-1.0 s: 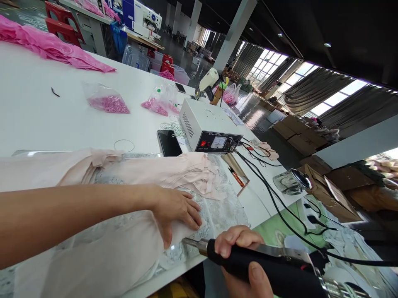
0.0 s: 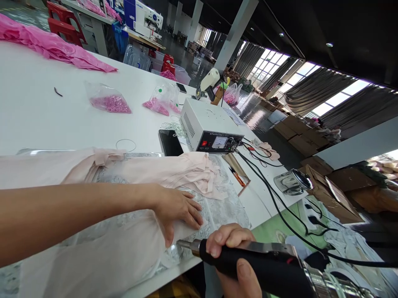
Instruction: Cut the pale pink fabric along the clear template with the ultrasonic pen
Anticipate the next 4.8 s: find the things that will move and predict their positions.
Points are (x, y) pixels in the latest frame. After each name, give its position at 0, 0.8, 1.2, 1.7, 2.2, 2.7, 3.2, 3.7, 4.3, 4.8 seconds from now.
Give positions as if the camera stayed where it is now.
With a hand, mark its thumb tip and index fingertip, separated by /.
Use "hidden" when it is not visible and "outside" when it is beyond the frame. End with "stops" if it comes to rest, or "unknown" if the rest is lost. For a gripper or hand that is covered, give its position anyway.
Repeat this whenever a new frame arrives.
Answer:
black ultrasonic pen: (256, 264) (268, 269) (286, 260) (296, 261) (279, 242) (277, 235) (272, 231) (277, 238) (275, 233) (275, 237)
pale pink fabric piece: (112, 258) (111, 259) (130, 243) (146, 232) (157, 226) (154, 224) (153, 226) (158, 227) (155, 226) (156, 229)
left hand: (174, 252)/(202, 241) (176, 248)/(204, 235) (162, 249)/(173, 228) (163, 264)/(182, 244) (180, 224)/(190, 217) (176, 227)/(185, 221) (180, 228)/(187, 219) (185, 223)/(191, 222) (184, 225)/(188, 224) (182, 225)/(188, 224)
right hand: (244, 263)/(229, 250) (260, 270)/(242, 251) (274, 252)/(259, 237) (290, 256)/(275, 240) (272, 235)/(261, 222) (269, 229)/(258, 217) (269, 225)/(256, 214) (274, 235)/(261, 223) (272, 229)/(260, 217) (272, 233)/(260, 221)

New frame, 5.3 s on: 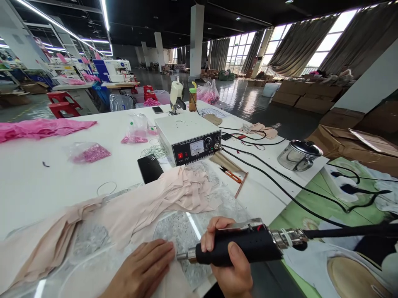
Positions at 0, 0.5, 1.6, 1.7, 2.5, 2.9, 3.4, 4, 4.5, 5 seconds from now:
black ultrasonic pen: (239, 246) (242, 252) (238, 252) (238, 252) (223, 248) (219, 245) (218, 246) (225, 243) (223, 244) (230, 258)
pale pink fabric piece: (127, 276) (127, 273) (132, 264) (131, 265) (118, 285) (115, 285) (118, 285) (119, 282) stops
left hand: (165, 267)/(177, 253) (162, 266)/(176, 255) (163, 267)/(175, 257) (163, 266)/(174, 257) (161, 267)/(173, 262) (159, 267)/(173, 266) (160, 266)/(174, 266) (161, 268)/(174, 260) stops
right hand: (233, 243)/(220, 230) (233, 249)/(219, 235) (231, 249)/(217, 235) (231, 250)/(217, 235) (223, 244)/(211, 230) (215, 244)/(206, 232) (213, 243)/(203, 233) (217, 239)/(207, 229) (214, 239)/(205, 230) (224, 258)/(212, 245)

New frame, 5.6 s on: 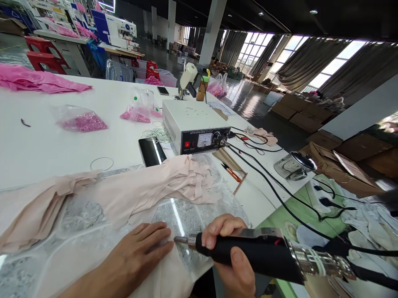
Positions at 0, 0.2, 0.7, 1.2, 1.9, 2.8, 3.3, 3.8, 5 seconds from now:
black ultrasonic pen: (250, 252) (259, 257) (284, 287) (290, 290) (273, 279) (298, 294) outside outside (262, 271)
pale pink fabric piece: (118, 262) (119, 264) (130, 257) (133, 254) (129, 255) (117, 257) (119, 261) (120, 262) (117, 265)
left hand: (158, 250)/(173, 246) (157, 251)/(174, 246) (160, 255)/(176, 247) (165, 276)/(178, 253) (167, 280)/(178, 255) (156, 259)/(171, 240) (155, 270)/(173, 248) (165, 278)/(176, 253) outside/(175, 260)
right hand: (237, 250)/(224, 238) (249, 252)/(234, 238) (270, 287)/(249, 262) (280, 294)/(256, 269) (254, 280)/(239, 253) (285, 295)/(262, 267) outside/(257, 276) (270, 289)/(253, 279) (244, 274)/(226, 248)

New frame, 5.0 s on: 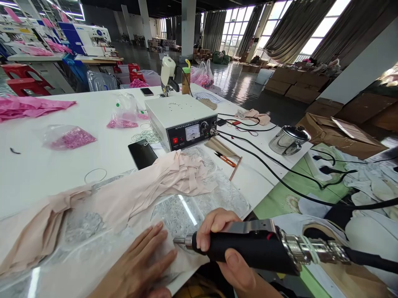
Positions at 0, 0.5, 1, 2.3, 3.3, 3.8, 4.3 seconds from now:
black ultrasonic pen: (246, 248) (239, 244) (270, 267) (261, 253) (291, 278) (291, 275) (274, 270)
left hand: (167, 289)/(177, 252) (167, 290)/(177, 252) (168, 289)/(180, 252) (164, 282)/(178, 250) (181, 285)/(189, 253) (175, 282)/(192, 253) (179, 287)/(194, 254)
right hand: (228, 254)/(213, 233) (215, 249)/(208, 234) (255, 279)/(237, 254) (243, 260)/(226, 238) (273, 285)/(253, 258) (275, 276)/(254, 253) (262, 281)/(242, 253)

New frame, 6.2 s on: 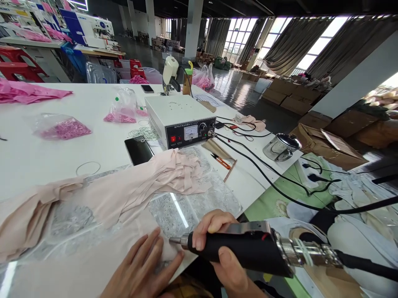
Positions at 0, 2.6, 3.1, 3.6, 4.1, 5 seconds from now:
black ultrasonic pen: (241, 250) hidden hidden (244, 221) (246, 219) (254, 234)
pale pink fabric piece: (109, 259) outside stops
pale pink fabric piece: hidden (140, 194) (102, 204) (94, 214) (108, 241) (86, 275)
left hand: (166, 291)/(183, 255) (154, 178)/(155, 174) (153, 186)/(151, 175) (154, 202)/(154, 193) (138, 187)/(138, 197) (134, 258)/(162, 245)

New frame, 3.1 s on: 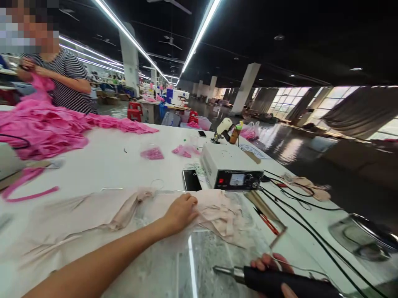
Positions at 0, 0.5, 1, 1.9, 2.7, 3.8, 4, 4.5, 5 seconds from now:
black ultrasonic pen: hidden outside outside outside outside (298, 289) (298, 290) (302, 295) (304, 295)
pale pink fabric piece: (165, 211) (162, 216) (168, 243) (157, 262) (158, 258) (156, 261) stops
left hand: (202, 214)/(202, 203) (202, 229)/(202, 221) (196, 209)/(193, 218) (183, 273)/(207, 276) (180, 274)/(205, 270) (177, 277)/(206, 277) (176, 278)/(205, 278) (174, 278)/(204, 279) (173, 281)/(203, 280)

